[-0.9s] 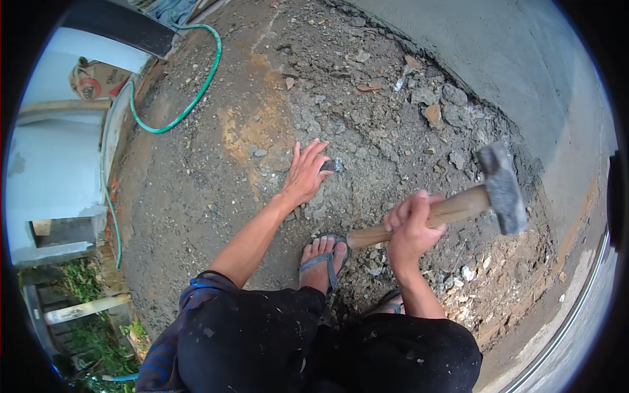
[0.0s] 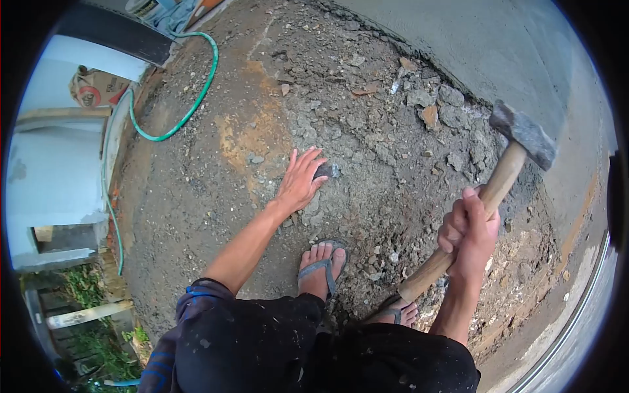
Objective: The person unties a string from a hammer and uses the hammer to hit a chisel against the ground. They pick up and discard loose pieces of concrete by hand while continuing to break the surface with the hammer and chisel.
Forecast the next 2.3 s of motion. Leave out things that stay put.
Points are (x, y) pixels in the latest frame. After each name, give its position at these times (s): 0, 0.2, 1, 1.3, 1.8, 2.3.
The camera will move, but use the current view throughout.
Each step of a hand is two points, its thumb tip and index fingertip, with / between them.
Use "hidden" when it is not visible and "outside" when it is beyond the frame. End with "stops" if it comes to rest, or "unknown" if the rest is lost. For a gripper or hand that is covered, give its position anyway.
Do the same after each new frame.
sledgehammer with wooden handle: (494, 190) (461, 196) (404, 196) (428, 201) (456, 190) (463, 184)
left hand: (325, 176)/(323, 158) (299, 170)/(300, 150) unknown
right hand: (469, 185)/(471, 201) (419, 186)/(418, 201) (382, 201)/(390, 208) (392, 194)/(393, 205) (417, 177)/(418, 189) (405, 181)/(409, 195)

